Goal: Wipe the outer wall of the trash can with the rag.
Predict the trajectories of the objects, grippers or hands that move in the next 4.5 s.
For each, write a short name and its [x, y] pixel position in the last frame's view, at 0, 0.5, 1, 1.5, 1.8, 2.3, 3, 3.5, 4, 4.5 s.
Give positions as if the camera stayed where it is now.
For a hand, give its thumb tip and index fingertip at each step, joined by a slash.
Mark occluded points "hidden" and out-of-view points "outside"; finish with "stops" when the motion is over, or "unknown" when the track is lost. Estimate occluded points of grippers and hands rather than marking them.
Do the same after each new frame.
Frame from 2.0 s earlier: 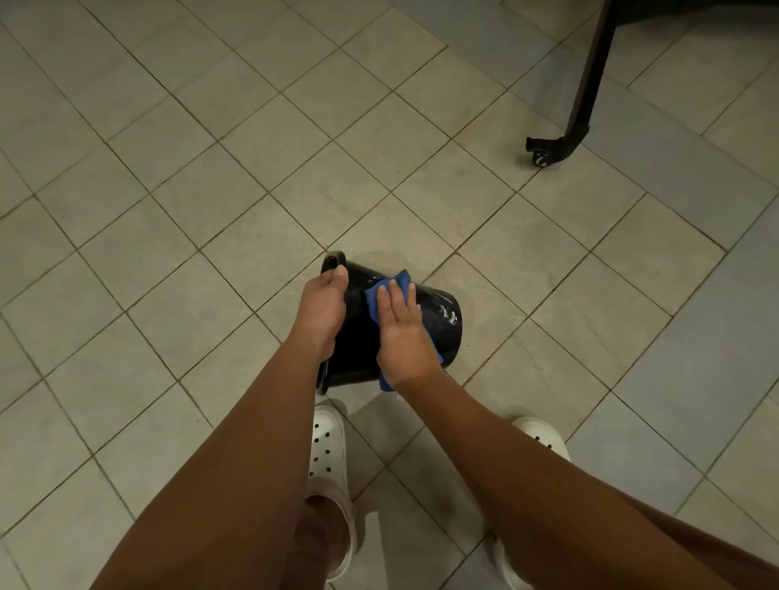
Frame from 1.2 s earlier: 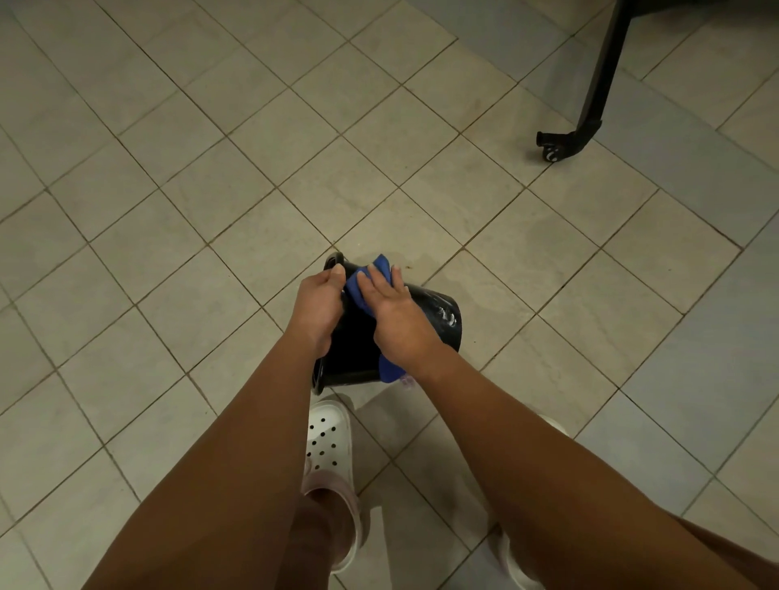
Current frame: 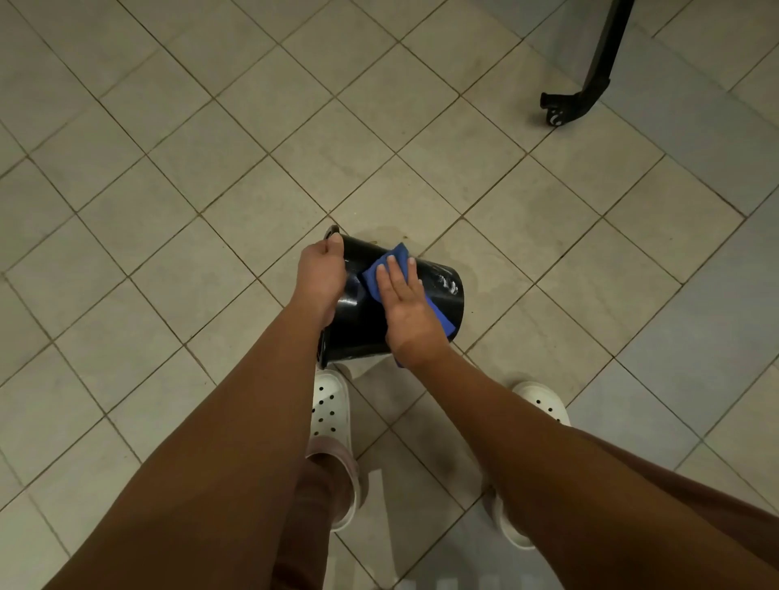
blue rag: [405, 298] [425, 307] [418, 312] [415, 319] [430, 311] [431, 313] [431, 304] [437, 310] stops
left hand: [333, 234]/[353, 251] [328, 240]/[343, 252] [341, 237]/[349, 255] [329, 228]/[340, 257] [324, 234]/[331, 257] [325, 232]/[329, 253] [320, 236]/[323, 255] [325, 236]/[329, 251] [336, 228]/[346, 247] [343, 232]/[361, 259]
right hand: [392, 313]/[385, 259] [413, 316]/[415, 263] [400, 338]/[394, 285] [398, 353]/[402, 293] [415, 334]/[424, 280] [413, 334]/[431, 282] [423, 315]/[437, 265] [430, 313]/[448, 269] [424, 306]/[439, 264] [420, 308]/[432, 268]

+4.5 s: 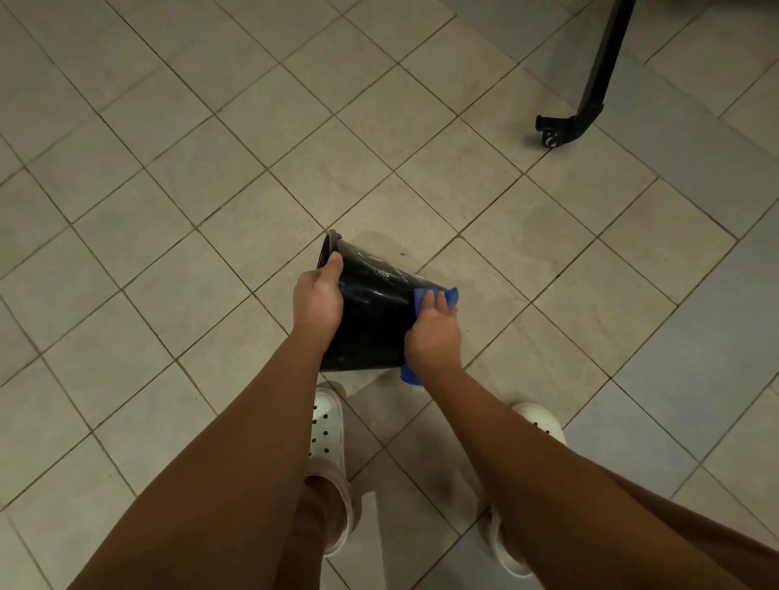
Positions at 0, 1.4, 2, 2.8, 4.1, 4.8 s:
black plastic trash can: [380, 313] [382, 310] [381, 311] [384, 310] [387, 314] [395, 316]
blue rag: [428, 331] [418, 327] [428, 331] [430, 329] [403, 319] [405, 313]
left hand: [339, 252]/[357, 278] [340, 254]/[348, 274] [341, 247]/[359, 273] [339, 248]/[355, 261] [344, 253]/[359, 265] [350, 257]/[364, 273]
right hand: [416, 327]/[428, 287] [410, 323]/[425, 279] [422, 334]/[437, 287] [415, 342]/[421, 292] [384, 340]/[371, 290] [386, 311]/[385, 257]

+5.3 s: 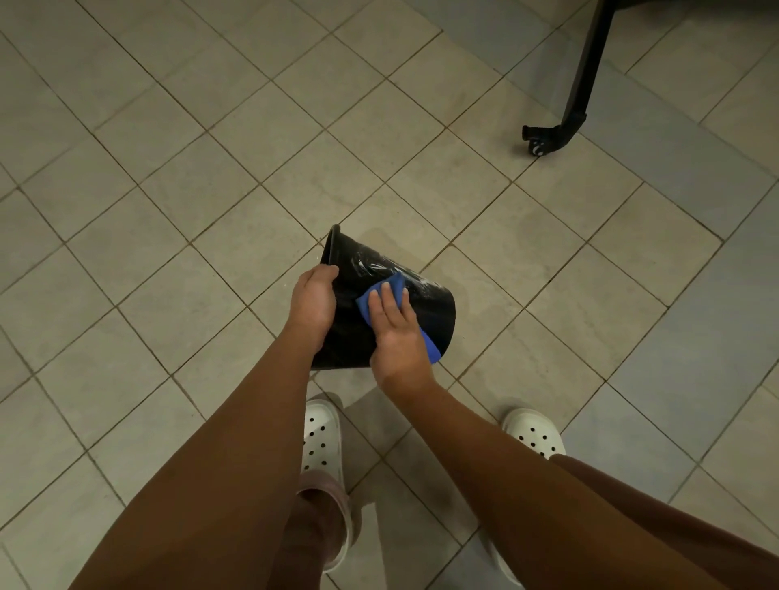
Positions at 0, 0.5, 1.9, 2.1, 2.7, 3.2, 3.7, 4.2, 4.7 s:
blue rag: [396, 320] [393, 321] [421, 335] [403, 333] [433, 337] [429, 340] [429, 341] [421, 340] [419, 341]
left hand: [334, 263]/[350, 276] [335, 250]/[352, 270] [331, 259]/[340, 283] [326, 260]/[334, 279] [337, 258]/[342, 275] [333, 260]/[341, 279] [335, 259]/[341, 279] [335, 262]/[341, 281] [335, 265]/[346, 285]
right hand: [381, 342]/[378, 286] [379, 346]/[372, 296] [412, 339]/[423, 292] [393, 336]/[403, 288] [433, 338]/[433, 295] [417, 347]/[425, 310] [423, 340]/[425, 307] [412, 338]/[413, 305] [403, 341]/[406, 300]

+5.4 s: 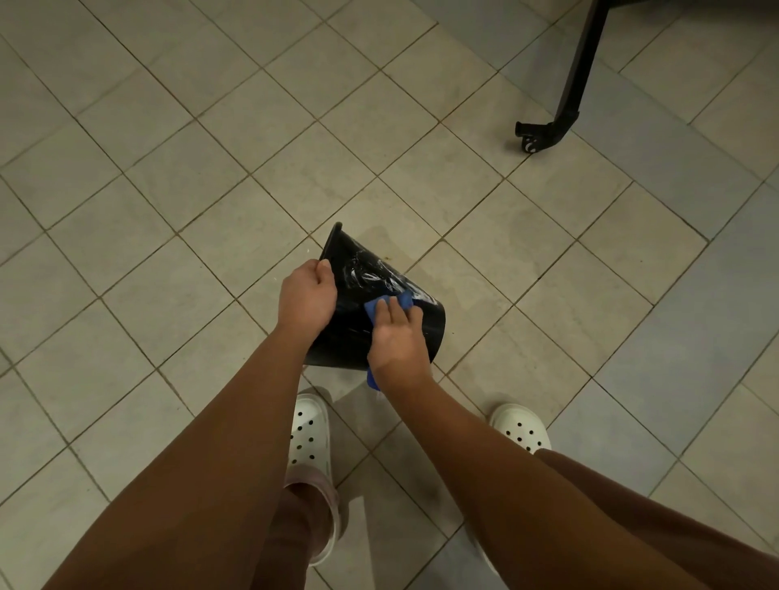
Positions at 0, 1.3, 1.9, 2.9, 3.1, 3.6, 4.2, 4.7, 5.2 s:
blue rag: [391, 335] [394, 327] [388, 318] [388, 316] [387, 319] [383, 317] [385, 314] [383, 334] [389, 327]
left hand: [320, 257]/[331, 278] [325, 253]/[340, 276] [325, 254]/[338, 279] [332, 256]/[343, 280] [330, 257]/[340, 280] [334, 262]/[343, 288] [339, 264]/[349, 285] [338, 239]/[347, 286] [332, 259]/[352, 280]
right hand: [377, 330]/[381, 291] [375, 351]/[373, 304] [358, 321]/[360, 278] [378, 312]/[375, 260] [376, 324]/[367, 277] [361, 315]/[357, 275] [378, 305]/[379, 252] [373, 346]/[359, 315] [368, 341]/[364, 289]

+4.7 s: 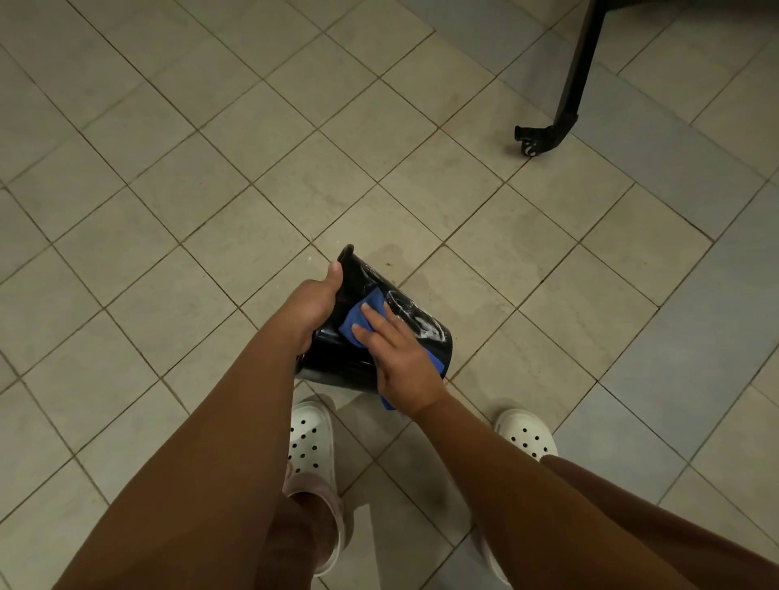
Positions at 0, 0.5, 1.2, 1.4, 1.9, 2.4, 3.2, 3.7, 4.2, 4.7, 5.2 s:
black plastic trash can: [374, 330] [379, 326] [378, 308] [379, 306] [380, 308] [378, 308] [372, 307] [370, 311] [378, 311] stops
blue rag: [385, 341] [391, 334] [379, 318] [385, 315] [393, 322] [385, 323] [388, 329] [381, 326] [403, 323] [409, 325] [417, 329]
left hand: [338, 247]/[348, 294] [332, 267]/[353, 288] [327, 259]/[351, 271] [327, 257]/[352, 270] [332, 257]/[350, 276] [333, 264]/[343, 275] [325, 262]/[338, 271] [319, 265]/[330, 276] [327, 264]/[338, 272] stops
right hand: [374, 353]/[361, 323] [370, 348]/[365, 297] [363, 332]/[351, 280] [372, 319]/[367, 266] [376, 333]/[382, 280] [368, 337]/[361, 286] [378, 369]/[366, 317] [369, 336]/[364, 284] [394, 333]/[383, 283] [402, 330]/[403, 278] [408, 332]/[413, 280]

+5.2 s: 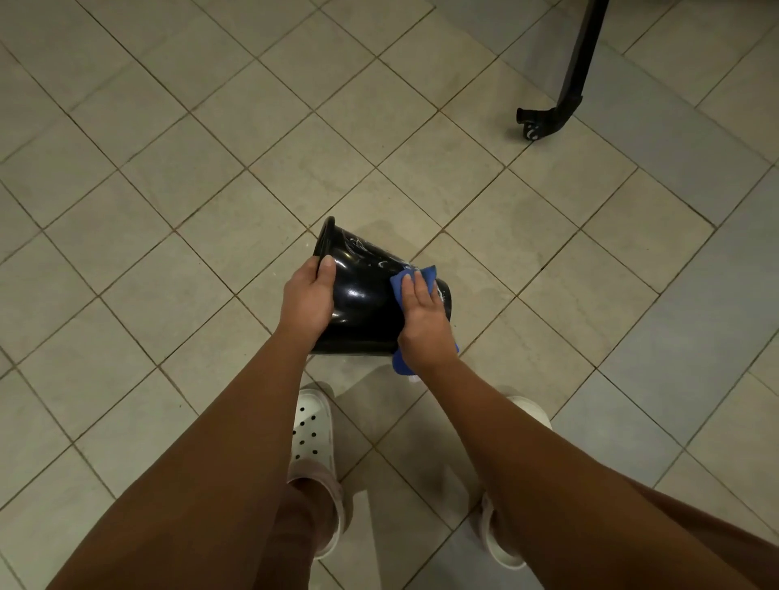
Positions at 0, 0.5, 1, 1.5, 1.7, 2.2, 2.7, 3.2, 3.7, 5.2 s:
black plastic trash can: [377, 298] [376, 295] [378, 292] [373, 296] [371, 297] [373, 296] [373, 296] [373, 296] [366, 300] [371, 313]
blue rag: [416, 316] [416, 319] [417, 317] [419, 314] [420, 314] [428, 315] [433, 321] [434, 324] [427, 331] [434, 337]
left hand: [326, 254]/[338, 259] [326, 253]/[336, 258] [328, 250]/[338, 255] [321, 254]/[333, 261] [320, 256]/[332, 262] [324, 254]/[335, 258] [323, 254]/[336, 259] [330, 255]/[340, 249] [312, 233]/[327, 265] [315, 255]/[324, 270]
right hand: [407, 319]/[412, 266] [405, 326]/[421, 275] [403, 329]/[421, 278] [403, 324]/[417, 273] [412, 321]/[424, 268] [422, 322]/[432, 269] [419, 328]/[445, 275] [420, 327]/[443, 277] [438, 321]/[439, 290] [419, 342]/[443, 297]

